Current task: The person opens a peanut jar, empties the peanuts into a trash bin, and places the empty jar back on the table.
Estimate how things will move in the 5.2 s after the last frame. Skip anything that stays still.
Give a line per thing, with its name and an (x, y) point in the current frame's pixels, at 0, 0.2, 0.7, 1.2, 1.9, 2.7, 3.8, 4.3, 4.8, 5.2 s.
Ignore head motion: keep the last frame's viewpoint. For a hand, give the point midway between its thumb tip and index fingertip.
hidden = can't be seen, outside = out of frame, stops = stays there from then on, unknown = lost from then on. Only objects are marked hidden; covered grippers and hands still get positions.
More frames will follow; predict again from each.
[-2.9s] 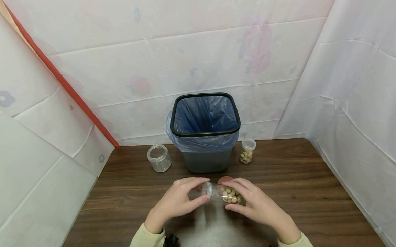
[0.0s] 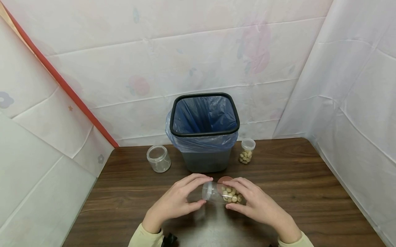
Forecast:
clear plastic peanut jar: (225, 193) (225, 194) (225, 193) (225, 193) (235, 183) (237, 183) (238, 183) (243, 179) (264, 165) (275, 145)
clear plastic lid: (207, 191) (207, 192) (206, 191) (204, 189) (198, 181) (197, 189) stops
left hand: (203, 192) (204, 193) (204, 191) (201, 188) (195, 181) (194, 189) (194, 192) (183, 178) (161, 149) (166, 122)
right hand: (219, 197) (219, 197) (220, 197) (220, 196) (232, 186) (233, 186) (234, 186) (240, 183) (260, 170) (270, 149)

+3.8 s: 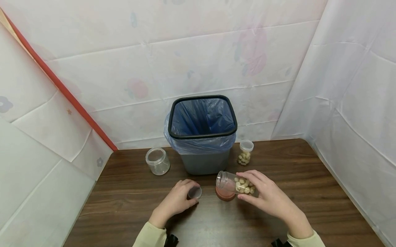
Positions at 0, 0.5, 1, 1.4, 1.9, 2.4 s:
clear plastic peanut jar: (236, 184) (241, 180) (262, 166) (272, 146) (260, 126) (250, 113)
left hand: (193, 194) (182, 180) (159, 151) (164, 124) (176, 121) (176, 121)
right hand: (233, 187) (238, 184) (258, 171) (268, 150) (257, 130) (246, 115)

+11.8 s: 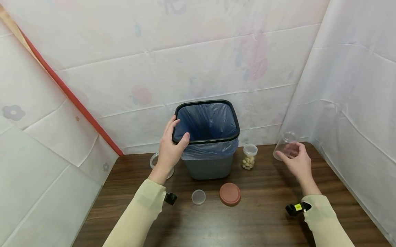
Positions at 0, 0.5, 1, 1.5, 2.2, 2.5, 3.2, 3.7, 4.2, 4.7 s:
clear plastic peanut jar: (285, 147) (284, 151) (283, 154) stops
right hand: (279, 148) (279, 151) (278, 155) (278, 157) (279, 156) (280, 146) (250, 148) (245, 153) (244, 157) (243, 158)

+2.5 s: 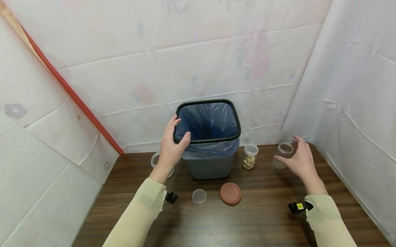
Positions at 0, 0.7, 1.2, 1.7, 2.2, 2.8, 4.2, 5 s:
clear plastic peanut jar: (250, 158) (250, 158) (250, 158) (250, 158) (250, 157) (254, 156) (241, 182) (229, 195)
clear plastic lid: (251, 149) (251, 149) (251, 149) (251, 149) (251, 149) (255, 146) (235, 175) (215, 191)
right hand: (281, 146) (251, 148) (246, 153) (245, 157) (243, 158) (247, 156) (233, 185) (221, 198)

